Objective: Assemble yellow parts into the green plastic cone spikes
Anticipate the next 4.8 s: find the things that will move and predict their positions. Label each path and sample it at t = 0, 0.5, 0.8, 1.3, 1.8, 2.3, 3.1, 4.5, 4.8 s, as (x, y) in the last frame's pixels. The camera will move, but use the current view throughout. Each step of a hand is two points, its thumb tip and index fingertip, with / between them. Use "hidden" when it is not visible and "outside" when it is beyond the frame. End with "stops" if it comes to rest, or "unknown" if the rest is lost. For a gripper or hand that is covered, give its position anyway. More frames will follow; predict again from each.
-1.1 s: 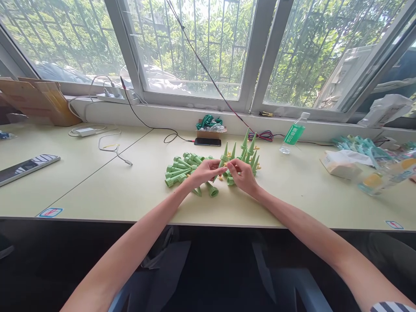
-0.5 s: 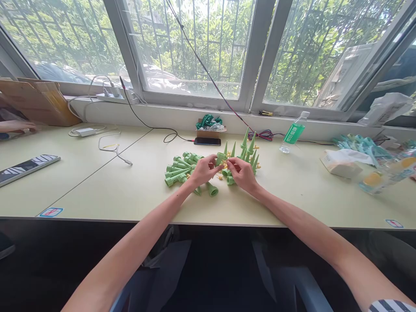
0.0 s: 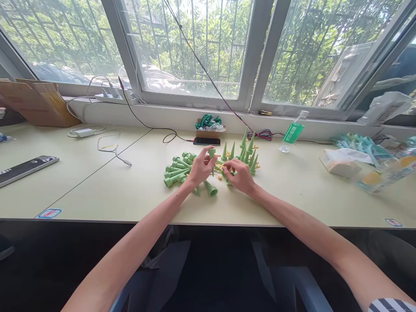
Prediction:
green plastic cone spike: (212, 159) (213, 166) (212, 168) (215, 174) (215, 174) (215, 174) (215, 170) (217, 170) (217, 167)
small yellow plastic part: hidden hidden (220, 174) (226, 163) (227, 163) (228, 164) (227, 162) (222, 164) (222, 164)
left hand: (218, 158)/(216, 149) (217, 159)/(216, 156) (216, 159)/(214, 157) (215, 163)/(213, 165) (214, 161)/(212, 163) (215, 164)/(213, 165) (216, 160)/(216, 160) (218, 163)/(221, 159) (221, 168)/(223, 158)
right hand: (224, 168)/(222, 168) (220, 177)/(220, 180) (221, 174)/(219, 178) (228, 164)/(225, 164) (228, 163)/(226, 163) (228, 163)/(225, 164) (229, 162)/(226, 163) (226, 165)/(223, 164) (226, 164)/(223, 164)

